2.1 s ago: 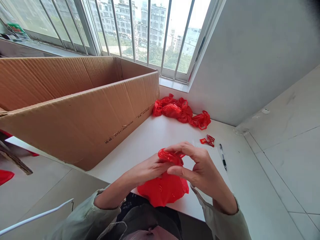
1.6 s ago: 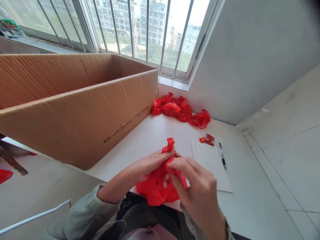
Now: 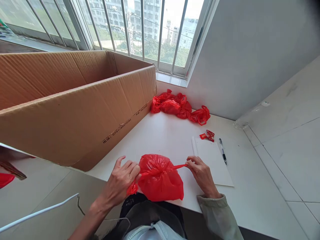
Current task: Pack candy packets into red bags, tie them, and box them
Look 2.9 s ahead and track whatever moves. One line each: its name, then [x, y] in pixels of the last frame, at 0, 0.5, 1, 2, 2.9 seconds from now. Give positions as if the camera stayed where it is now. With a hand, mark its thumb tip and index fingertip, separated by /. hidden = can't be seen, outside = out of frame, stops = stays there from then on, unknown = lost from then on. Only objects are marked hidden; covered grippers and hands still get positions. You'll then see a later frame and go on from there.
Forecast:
left hand: [137, 170]/[137, 176] [139, 166]/[135, 179] [151, 170]/[148, 185] [166, 170]/[166, 173] [164, 177]/[158, 179]
right hand: [188, 163]/[187, 166] [189, 151]/[188, 155] [175, 154]/[176, 161] [164, 175]/[155, 171] [171, 176]/[165, 175]

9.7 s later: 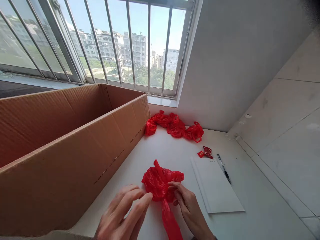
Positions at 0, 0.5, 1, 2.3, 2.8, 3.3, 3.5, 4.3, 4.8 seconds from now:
red plastic bag: [162, 185] [171, 197] [164, 203] [174, 213] [169, 218] [168, 222] [166, 221] [173, 203] [178, 200]
bunch of red candy packets: hidden hidden hidden hidden hidden hidden [171, 208] [171, 208] [169, 199]
left hand: [143, 207]/[154, 202] [170, 206]/[172, 203] [144, 209]/[150, 201] [157, 226]/[160, 227] outside outside outside [154, 227]/[146, 229] [168, 218]/[167, 197]
right hand: [176, 192]/[166, 188] [180, 205]/[172, 197] [187, 206]/[183, 195] [181, 219]/[173, 226] [184, 227]/[176, 232] [180, 220]/[181, 219] [194, 221]/[187, 209] [200, 204]/[196, 192] [190, 207]/[177, 204]

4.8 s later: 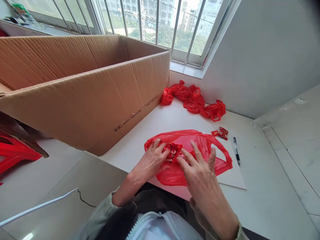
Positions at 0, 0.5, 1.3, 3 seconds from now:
red plastic bag: [180, 157] [181, 160] [184, 163] [183, 163]
bunch of red candy packets: [174, 153] [179, 156] [185, 160] [186, 174]
left hand: [169, 168]/[170, 154] [168, 160]/[168, 158] [188, 166]/[184, 158] [186, 182]/[186, 170]

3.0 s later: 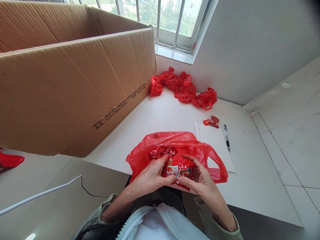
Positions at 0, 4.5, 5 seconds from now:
bunch of red candy packets: [176, 170] [162, 157] [162, 157]
left hand: [177, 176]/[177, 164] [151, 151]/[161, 146] [137, 163]/[143, 168]
right hand: [180, 176]/[182, 157] [174, 156]/[169, 147] [207, 164]/[209, 171]

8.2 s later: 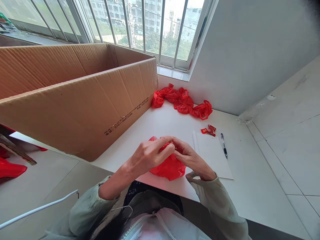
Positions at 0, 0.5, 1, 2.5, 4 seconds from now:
left hand: [166, 146]/[168, 155] [155, 152]/[151, 153] [141, 159]/[139, 176] [168, 170]/[163, 146] [162, 153]/[167, 160]
right hand: [169, 150]/[160, 144] [187, 150]/[179, 151] [195, 158]/[190, 160] [169, 162]/[168, 144] [177, 154]/[174, 154]

